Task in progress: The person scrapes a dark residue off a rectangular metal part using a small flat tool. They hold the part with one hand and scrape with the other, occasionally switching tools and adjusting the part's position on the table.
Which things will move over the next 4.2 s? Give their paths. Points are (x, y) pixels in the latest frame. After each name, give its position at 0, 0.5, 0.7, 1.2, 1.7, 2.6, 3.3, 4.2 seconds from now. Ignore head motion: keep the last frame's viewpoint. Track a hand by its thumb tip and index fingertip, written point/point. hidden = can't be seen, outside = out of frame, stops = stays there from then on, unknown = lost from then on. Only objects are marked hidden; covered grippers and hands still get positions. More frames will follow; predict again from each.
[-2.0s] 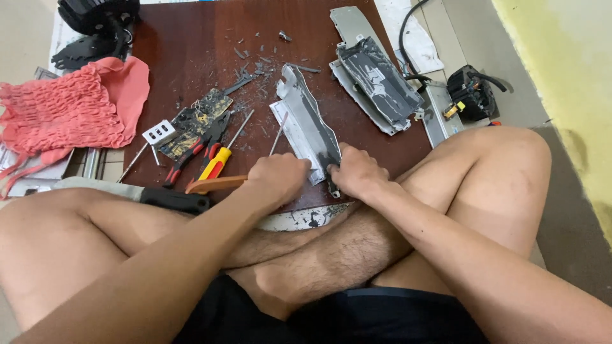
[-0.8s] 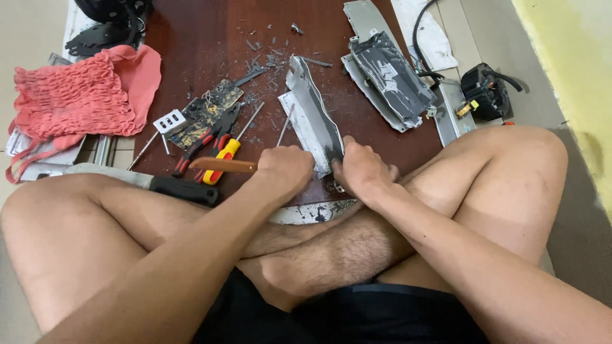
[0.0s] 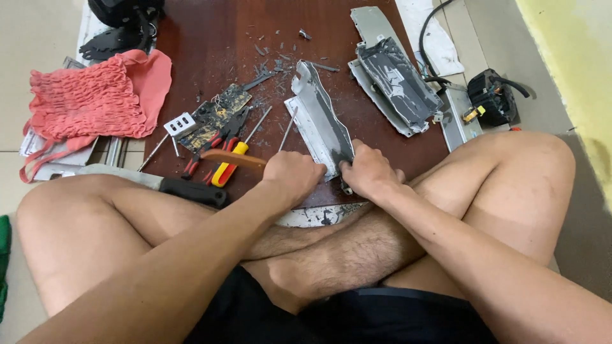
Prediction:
bent metal part with dark residue: (321, 121) (317, 132) (312, 132) stops
wooden-handled knife: (262, 164) (273, 149) (290, 136) (292, 136) (288, 140) (277, 170) (283, 147) (294, 130)
left hand: (307, 173)/(308, 177) (312, 169)/(321, 168) (324, 160)/(329, 164) (327, 162)/(332, 166) (327, 163)/(333, 166) (327, 168)/(321, 171) (320, 163)/(323, 165) (335, 168)/(328, 164)

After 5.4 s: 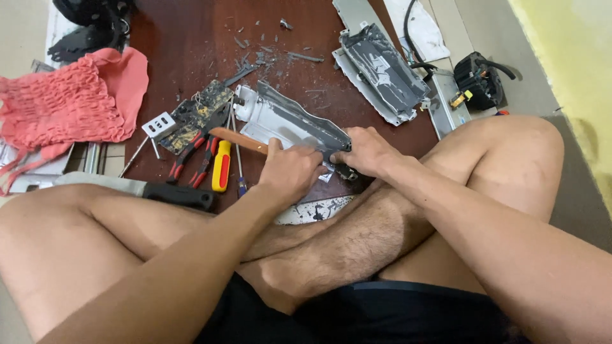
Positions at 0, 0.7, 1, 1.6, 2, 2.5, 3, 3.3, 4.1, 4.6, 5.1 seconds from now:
wooden-handled knife: (266, 149) (269, 147) (261, 161) (286, 137) (267, 148) (269, 147) (270, 147) (272, 149) (276, 150) (257, 172) (271, 147)
left hand: (322, 166)/(314, 164) (322, 169)/(315, 167) (318, 171)/(309, 170) (325, 161)/(323, 164) (318, 168)/(311, 168) (320, 166)/(315, 166) (312, 158)/(313, 159) (320, 162)/(316, 166) (315, 165)/(317, 168) (314, 170)/(306, 172) (311, 163)/(313, 165)

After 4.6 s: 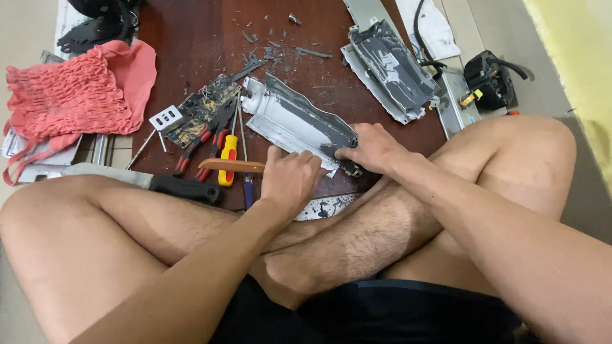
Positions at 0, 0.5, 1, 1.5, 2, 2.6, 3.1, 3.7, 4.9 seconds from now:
bent metal part with dark residue: (299, 123) (298, 123) (296, 122) (297, 122) (298, 123) (297, 124) (298, 123) (311, 116) (309, 117)
wooden-handled knife: (262, 168) (276, 143) (274, 142) (277, 150) (273, 145) (266, 146) (271, 164) (169, 166) (174, 136)
large black-handled knife: (143, 181) (143, 181) (143, 181) (143, 181) (143, 181) (143, 181) (143, 181) (143, 181) (178, 147)
left hand: (320, 167)/(311, 169) (316, 161)/(318, 163) (323, 164)/(316, 162) (320, 164)/(321, 166) (313, 161)/(315, 165) (318, 168)/(311, 169) (313, 173)/(317, 167) (216, 133)/(220, 130) (222, 158)/(206, 150)

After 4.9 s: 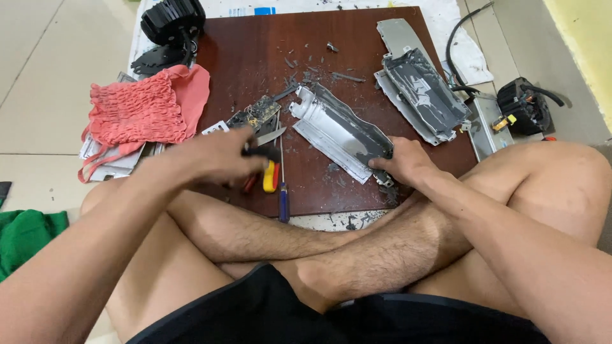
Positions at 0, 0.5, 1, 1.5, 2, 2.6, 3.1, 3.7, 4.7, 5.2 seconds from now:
bent metal part with dark residue: (340, 132) (338, 137) (330, 139) (328, 140) (330, 139) (334, 137) (334, 138) (336, 137) (326, 138) (327, 136)
large black-handled knife: (234, 155) (295, 195) (295, 208) (287, 187) (305, 201) (322, 225) (319, 218) (307, 193) (314, 218) (324, 217)
left hand: (264, 167)/(249, 159) (281, 230)/(290, 164) (298, 217)/(288, 208) (305, 179)/(300, 183) (314, 198)/(306, 208) (344, 215)/(329, 226) (330, 211)/(320, 211) (313, 192)/(313, 189) (327, 205)/(316, 217) (329, 217)/(324, 220)

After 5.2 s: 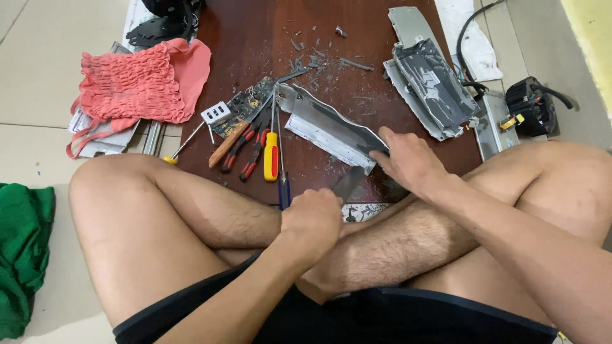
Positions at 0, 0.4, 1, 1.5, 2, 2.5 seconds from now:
bent metal part with dark residue: (332, 128) (329, 128) (344, 120) (350, 118) (344, 118) (343, 117)
large black-handled knife: (325, 210) (338, 214) (344, 229) (311, 193) (302, 188) (299, 190)
left hand: (329, 210)/(324, 213) (343, 209)/(339, 220) (360, 206)/(349, 221) (323, 198)/(314, 196) (320, 192)/(312, 193) (318, 178)/(303, 188)
right hand: (376, 156)/(386, 151) (374, 158)/(383, 152) (377, 153)/(388, 136) (378, 150)/(384, 142) (375, 153)/(384, 146) (373, 153)/(381, 145)

